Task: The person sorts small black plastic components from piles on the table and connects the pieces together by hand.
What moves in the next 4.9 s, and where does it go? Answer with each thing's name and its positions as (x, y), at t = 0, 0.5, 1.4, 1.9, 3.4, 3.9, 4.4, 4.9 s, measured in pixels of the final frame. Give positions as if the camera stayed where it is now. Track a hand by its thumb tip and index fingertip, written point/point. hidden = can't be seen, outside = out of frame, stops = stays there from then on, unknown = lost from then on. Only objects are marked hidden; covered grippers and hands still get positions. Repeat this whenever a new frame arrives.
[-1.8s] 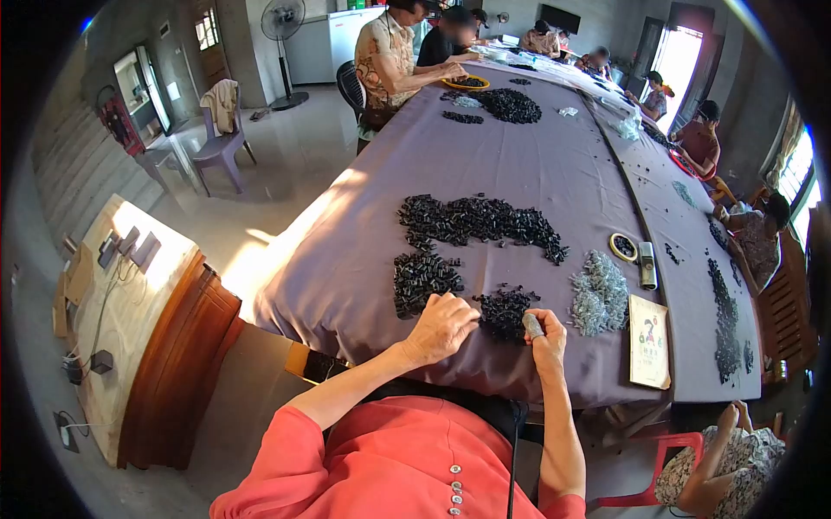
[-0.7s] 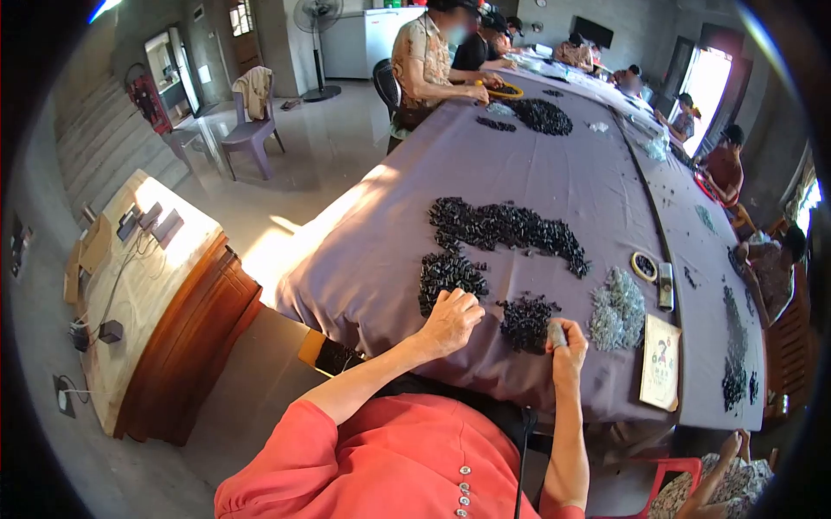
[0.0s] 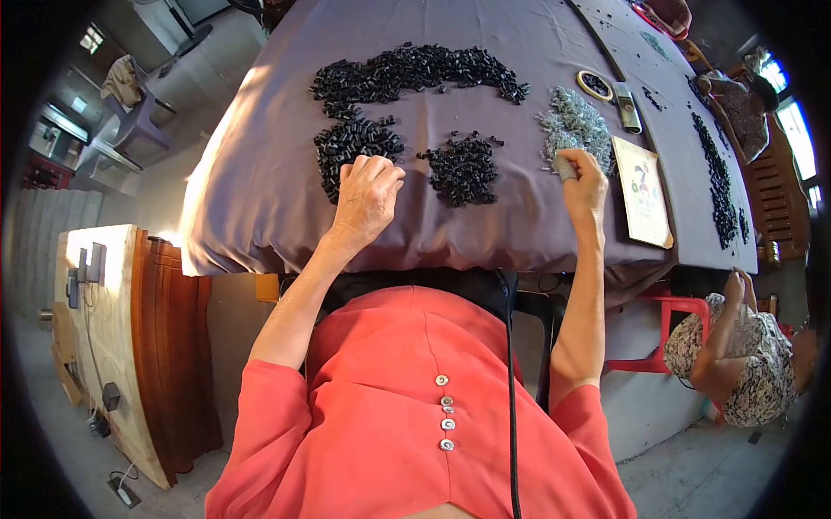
left hand: (398, 184)/(401, 177) (396, 183)/(399, 177) (402, 151)/(401, 144) (401, 151)/(403, 147) (431, 200)/(439, 200) (421, 189)/(429, 190) stops
right hand: (563, 163)/(562, 153) (550, 177)/(546, 165) (520, 172)/(516, 156) (506, 179)/(494, 160) (452, 191)/(456, 183) (512, 146)/(508, 134) (489, 169)/(481, 160) (452, 205)/(437, 189)

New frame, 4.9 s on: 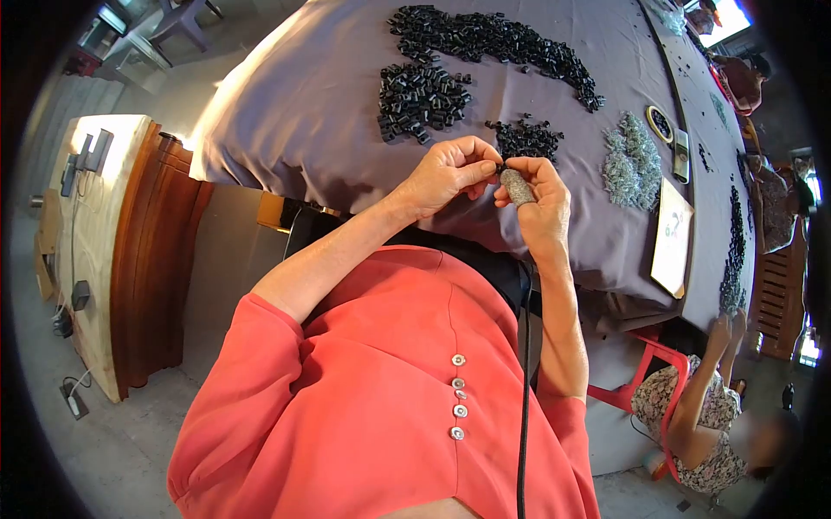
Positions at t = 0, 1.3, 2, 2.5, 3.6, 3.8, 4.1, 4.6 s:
small black plastic component: (499, 167) (516, 196) (507, 185) (488, 168) (350, 97) stops
left hand: (493, 163)/(499, 163) (507, 197)/(514, 199) (507, 180)/(513, 169) (487, 167)/(488, 162) (350, 87)/(349, 86) (350, 93)/(347, 90) (432, 136)/(422, 132) (432, 148)/(435, 141)
right hand: (514, 185)/(507, 164) (514, 204)/(530, 203) (495, 198)/(503, 177) (590, 167)/(594, 156) (588, 179)/(592, 168) (588, 184)/(594, 172) (590, 185)/(591, 176) (591, 192)/(590, 183)

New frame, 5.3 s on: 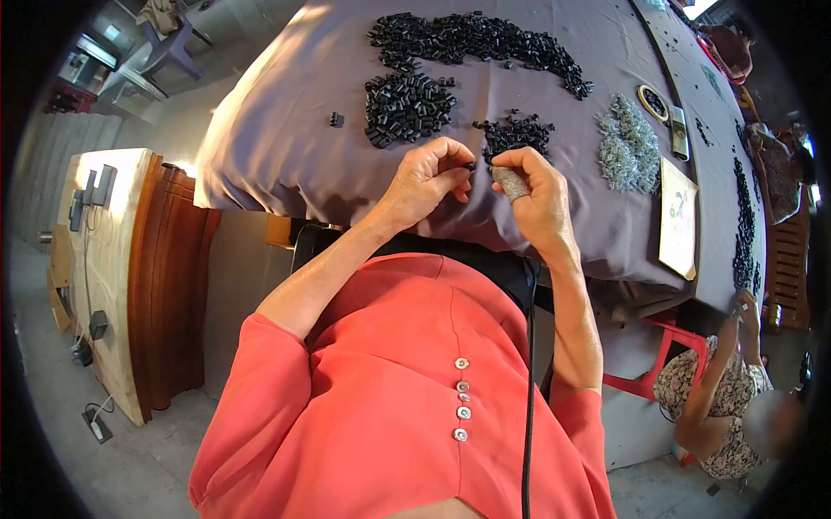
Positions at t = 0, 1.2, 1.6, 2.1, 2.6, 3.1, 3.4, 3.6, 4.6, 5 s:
small black plastic component: (470, 167) (465, 172) (467, 169) (471, 167) (454, 156) (465, 153) (478, 158) (480, 160) (489, 180) (491, 186)
left hand: (467, 173)/(472, 162) (466, 161)/(460, 162) (467, 165)/(459, 163) (462, 165)/(457, 164) (447, 147)/(444, 148) (458, 147)/(465, 144) (469, 154)/(474, 152) (470, 155)/(475, 154) (483, 179)/(486, 178) (488, 187)/(487, 187)
right hand: (510, 182)/(500, 164) (477, 183)/(474, 169) (478, 181)/(476, 169) (474, 179)/(478, 162) (490, 127)/(478, 118) (518, 148)/(514, 138) (500, 173)/(494, 156) (500, 172)/(497, 158) (492, 185)/(495, 184) (486, 193)/(502, 192)

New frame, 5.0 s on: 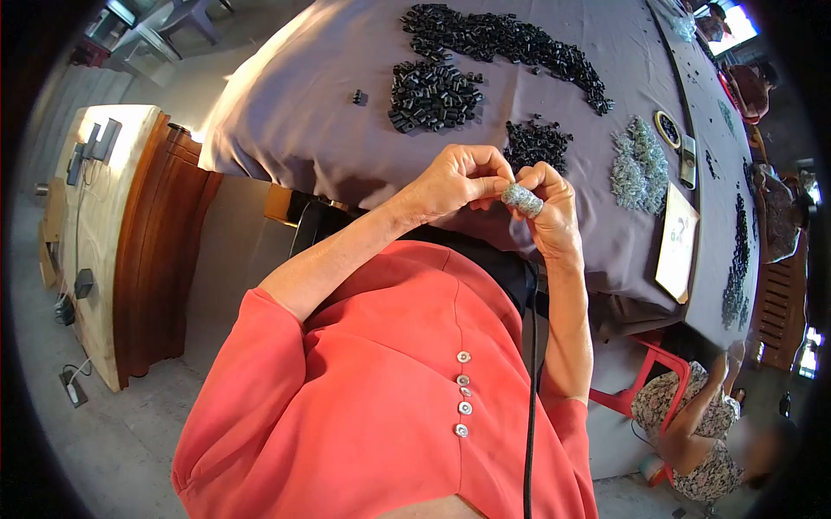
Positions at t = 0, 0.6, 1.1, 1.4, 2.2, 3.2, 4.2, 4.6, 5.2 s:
small black plastic component: (513, 184) (512, 177) (508, 166) (515, 173) (521, 173) hidden (375, 110) hidden hidden
left hand: (510, 185)/(509, 186) (510, 180)/(512, 178) (501, 158)/(507, 164) (503, 164)/(512, 168) (500, 173)/(504, 159) (409, 124)/(410, 117) (372, 119)/(368, 106) (398, 131)/(386, 122) (349, 114)/(342, 110)
right hand: (507, 191)/(522, 192) (504, 185)/(518, 179) (505, 183)/(508, 164) (507, 190)/(504, 166) (511, 188)/(519, 165) (621, 198)/(619, 179) (604, 189)/(602, 175) stops

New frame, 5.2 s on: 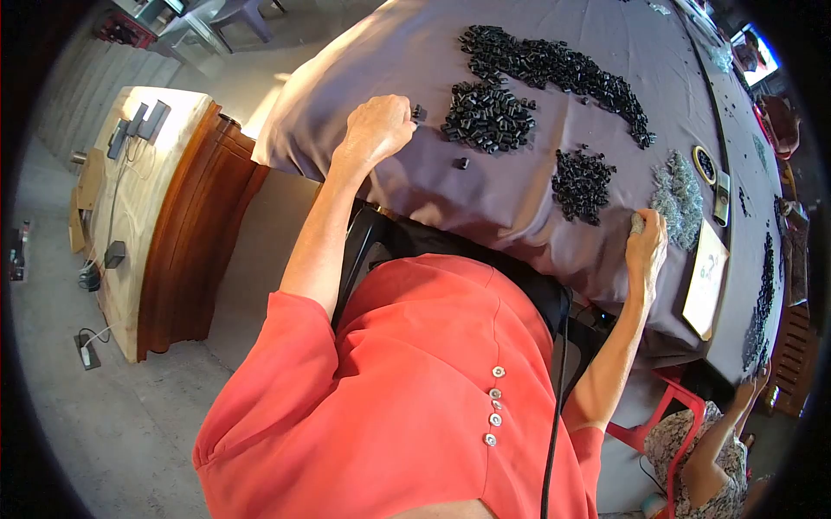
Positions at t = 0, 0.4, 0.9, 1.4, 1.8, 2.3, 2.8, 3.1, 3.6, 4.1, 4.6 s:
left hand: (409, 127)/(402, 123) (475, 145)/(453, 116) (503, 130)/(484, 104) (421, 115)/(423, 107) (421, 122)/(419, 107) (452, 141)/(448, 126) (491, 132)/(483, 125) (490, 132)/(486, 123) (484, 135)/(484, 129) (513, 150)/(516, 145) (565, 195)/(567, 191)
right hand: (643, 225)/(642, 213) (642, 222)/(642, 214) (643, 224)/(643, 215) (642, 225)/(642, 214) (640, 224)/(640, 215) (640, 226)/(642, 216) (643, 224)/(644, 215) (636, 214)/(639, 205) (632, 218)/(633, 201) (632, 219)/(631, 201) (585, 210)/(592, 194)

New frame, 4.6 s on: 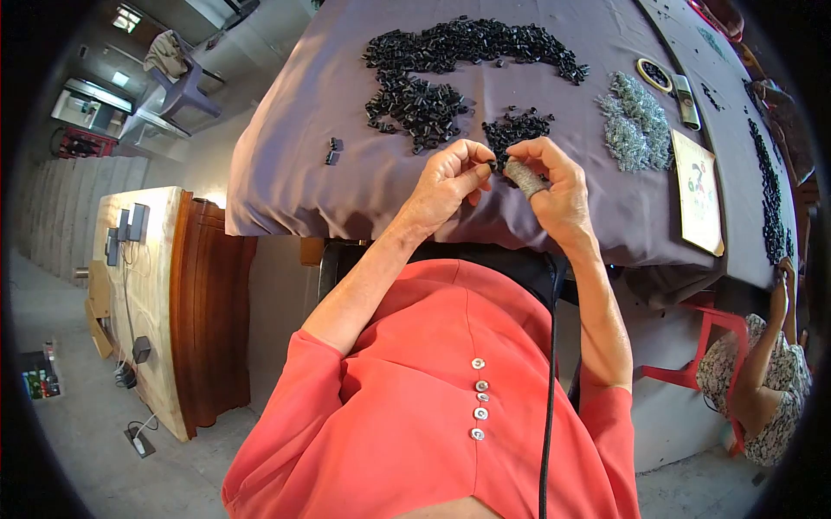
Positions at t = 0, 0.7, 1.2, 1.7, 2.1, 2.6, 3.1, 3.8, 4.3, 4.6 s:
small black plastic component: (492, 165) (481, 163) (486, 172) (465, 156) (467, 155) (468, 155) (475, 160) (483, 166) stops
left hand: (489, 166)/(491, 160) (473, 159)/(480, 157) (480, 168)/(480, 168) (457, 150)/(463, 147) (457, 152)/(462, 150) (456, 150)/(464, 147) (465, 154)/(472, 154) (475, 164)/(479, 164) stops
right hand: (517, 172)/(515, 154) (502, 178)/(499, 151) (489, 182)/(491, 158) (524, 135)/(521, 123) (521, 104)/(506, 97) (521, 96)/(512, 84) (500, 163)/(494, 151) (498, 179)/(488, 165) stops

